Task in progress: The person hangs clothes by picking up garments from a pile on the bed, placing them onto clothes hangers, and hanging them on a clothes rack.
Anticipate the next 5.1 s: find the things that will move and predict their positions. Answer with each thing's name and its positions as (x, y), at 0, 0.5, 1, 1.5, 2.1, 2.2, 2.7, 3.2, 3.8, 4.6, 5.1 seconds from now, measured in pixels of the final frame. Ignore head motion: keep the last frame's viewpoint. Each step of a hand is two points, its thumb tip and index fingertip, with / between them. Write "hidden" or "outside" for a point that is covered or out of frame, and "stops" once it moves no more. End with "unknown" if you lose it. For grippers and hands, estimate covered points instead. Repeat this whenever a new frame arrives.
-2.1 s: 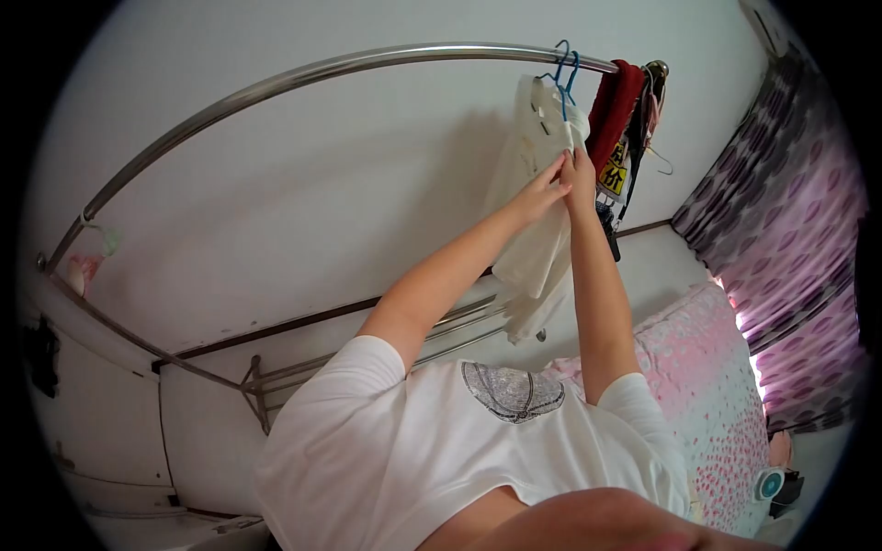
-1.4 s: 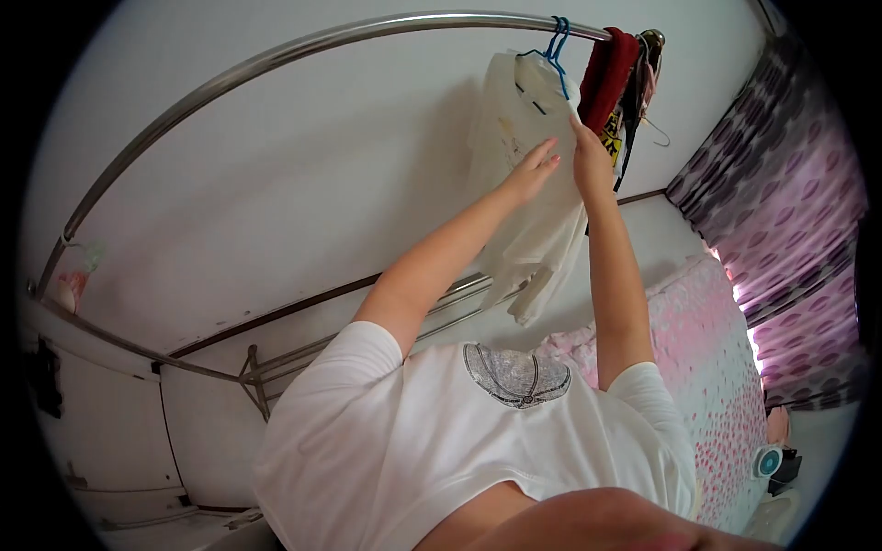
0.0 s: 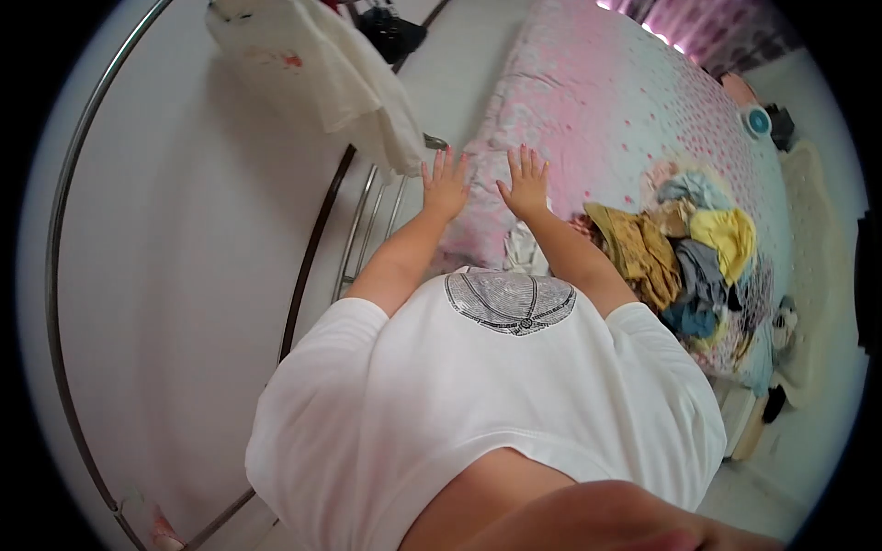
white T-shirt with black lettering: (524, 251) (524, 251) (524, 251) (538, 218) (531, 217) (535, 214) (625, 201) (750, 275) (753, 289) (733, 287) (728, 289)
left hand: (467, 187)/(463, 154) (561, 251)/(559, 222) (582, 267)/(582, 241) (546, 246)/(545, 224) (541, 232)/(537, 229) (549, 227)/(545, 223) (663, 213)/(662, 207) (750, 274)/(752, 270) (729, 262)/(738, 252) (723, 243)/(720, 238) (723, 233)/(716, 227)
right hand: (500, 183)/(511, 150) (608, 272)/(624, 249) (613, 286)/(630, 264) (584, 242)/(596, 218) (580, 235)/(590, 216) (582, 234)/(593, 215) (639, 217)/(659, 194) (745, 260)/(755, 254) (758, 314)/(764, 300) (759, 299)/(763, 290) (759, 291)/(760, 283)

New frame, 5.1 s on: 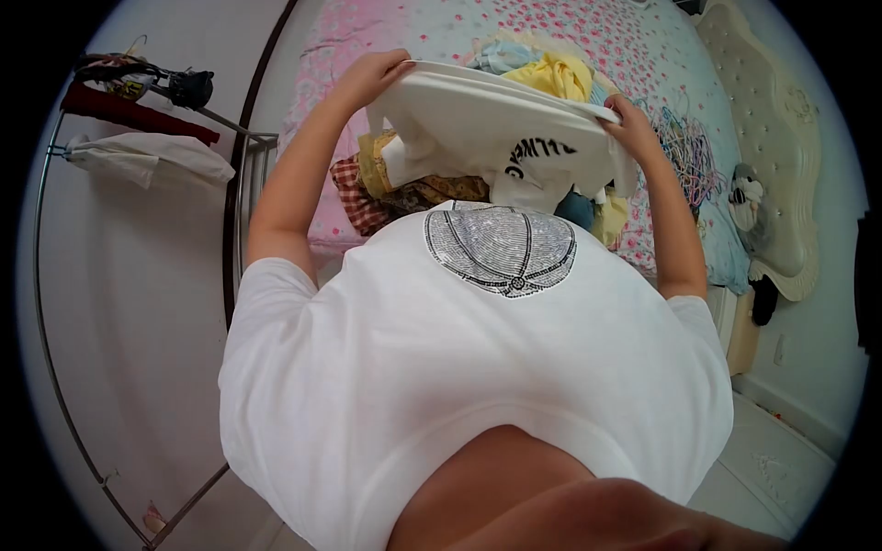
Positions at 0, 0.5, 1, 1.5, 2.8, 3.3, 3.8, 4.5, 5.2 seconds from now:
white T-shirt with black lettering: (489, 131) (505, 159) (484, 139) (474, 163) (442, 138) (577, 176) (672, 175) (638, 183) (627, 167)
left hand: (411, 66)/(405, 67) (494, 99)/(486, 71) (468, 78)/(470, 65) (481, 132)/(494, 104) (499, 169)/(504, 157) (548, 149)/(553, 139) (654, 129)/(650, 122) (640, 133)/(631, 133) (648, 106)/(641, 111)
right hand: (605, 118)/(604, 106) (537, 98)/(531, 78) (511, 161)/(510, 137) (500, 136)/(495, 120) (510, 175)/(513, 167) (622, 154)/(627, 152) (722, 174)/(724, 169) (689, 181)/(690, 176) (648, 176)/(646, 166)

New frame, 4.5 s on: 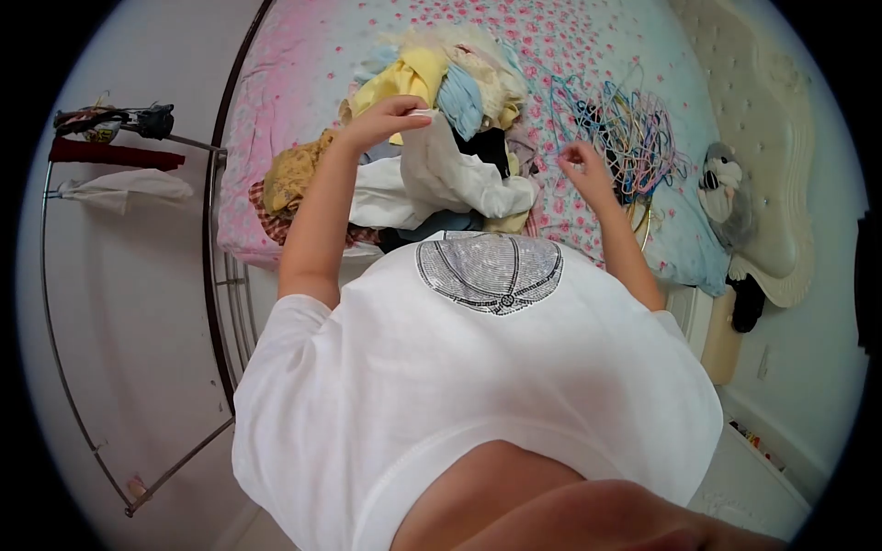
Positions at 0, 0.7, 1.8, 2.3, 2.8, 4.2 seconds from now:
white T-shirt with black lettering: (441, 179) (444, 160) (453, 152) (446, 134) (469, 134) (474, 161)
left hand: (430, 120)/(428, 122) (410, 88)/(408, 96) (391, 99)/(391, 90) (365, 92)/(369, 89) (375, 101)/(378, 93) (382, 144)/(396, 136)
right hand: (559, 161)/(565, 155) (515, 163)/(512, 152) (548, 163)/(548, 144) (546, 124)/(544, 117) (603, 103)/(592, 91) (567, 145)/(565, 132)

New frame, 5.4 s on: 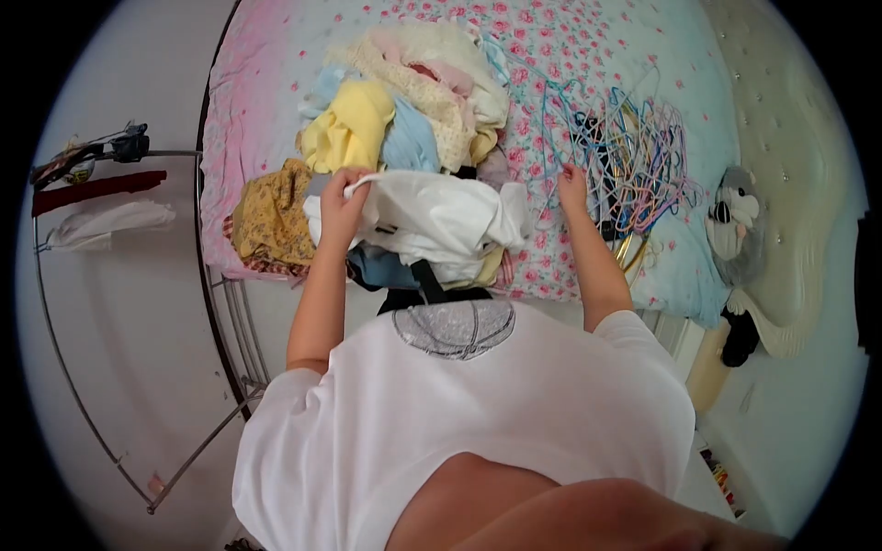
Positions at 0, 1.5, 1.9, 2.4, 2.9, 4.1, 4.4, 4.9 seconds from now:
white T-shirt with black lettering: (434, 220) (415, 245) (397, 257) (350, 290) (344, 281) (300, 298) (286, 302) (306, 260)
teal clothes hanger: (554, 135) (592, 152) (459, 222) (418, 250) (428, 215) (431, 186) (408, 171) (406, 174)
left hand: (366, 180)/(357, 184) (345, 187)/(334, 161) (301, 214)/(298, 190) (288, 264)/(290, 250) (270, 249)/(261, 240) (264, 259)/(262, 246) (252, 258)/(251, 252) (266, 206)/(263, 187)
right hand: (557, 171)/(564, 163) (613, 206)/(608, 209) (570, 262)/(571, 270) (483, 234)/(488, 221) (479, 206)/(486, 211) (459, 137)/(475, 155) (410, 131)/(433, 144) (410, 151)/(427, 160)

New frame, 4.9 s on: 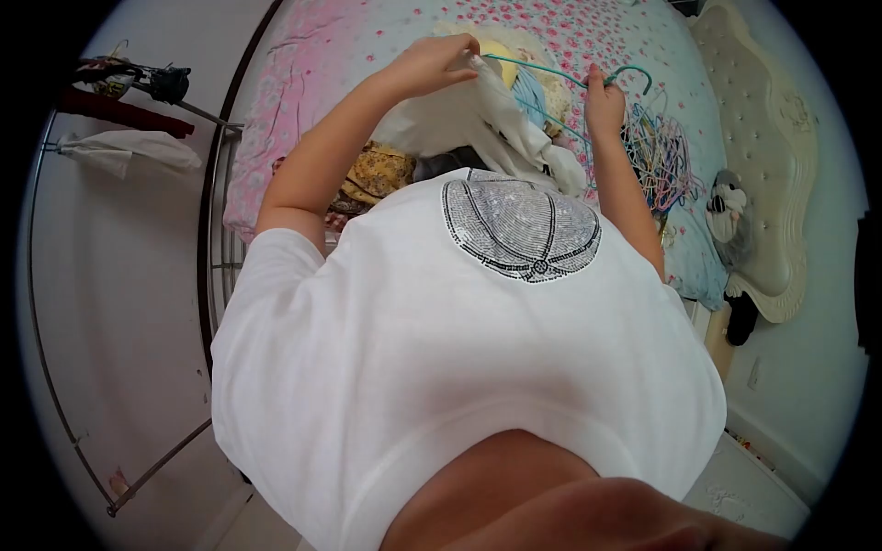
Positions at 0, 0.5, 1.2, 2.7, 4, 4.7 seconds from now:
white T-shirt with black lettering: (482, 124) (485, 132) (476, 128) (464, 107) (490, 114) (484, 126)
teal clothes hanger: (572, 85) (541, 75) (541, 80) (498, 11) (478, 46) (474, 54)
left hand: (475, 62)/(472, 50) (506, 81)/(495, 73) (496, 77)/(492, 71) (433, 39)/(429, 38) (418, 63)/(407, 63) (411, 70)/(405, 66)
right hand: (593, 65)/(582, 83) (538, 52)/(539, 67) (537, 58)/(541, 66) (523, 132)/(525, 122) (598, 109)/(613, 104) (597, 117)/(596, 104)

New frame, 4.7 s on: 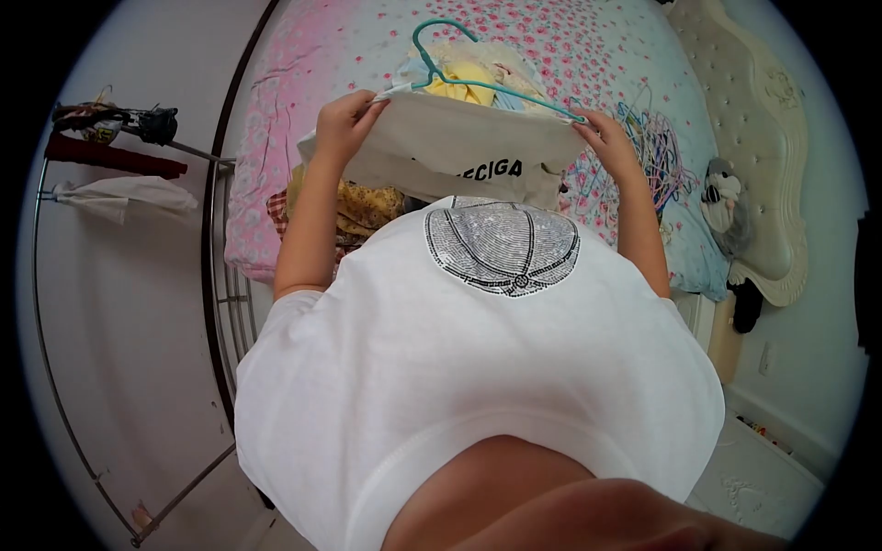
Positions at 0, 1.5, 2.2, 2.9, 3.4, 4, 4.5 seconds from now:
white T-shirt with black lettering: (462, 152) (485, 154) (494, 184) (410, 220) (208, 350) (167, 360) (133, 334)
teal clothes hanger: (444, 80) (509, 83) (470, 136) (347, 173) (146, 332) (124, 356) (105, 335)
left hand: (383, 103)/(377, 100) (414, 104)/(405, 104) (396, 165)/(385, 162) (307, 230)/(310, 227) (169, 373)/(173, 365) (152, 387)/(153, 380) (120, 333)/(123, 331)
right hand: (575, 127)/(573, 114) (576, 120)/(577, 119) (561, 156)/(567, 157) (460, 140)/(473, 133) (163, 243)/(158, 226) (145, 329)/(134, 319) (144, 343)/(129, 328)

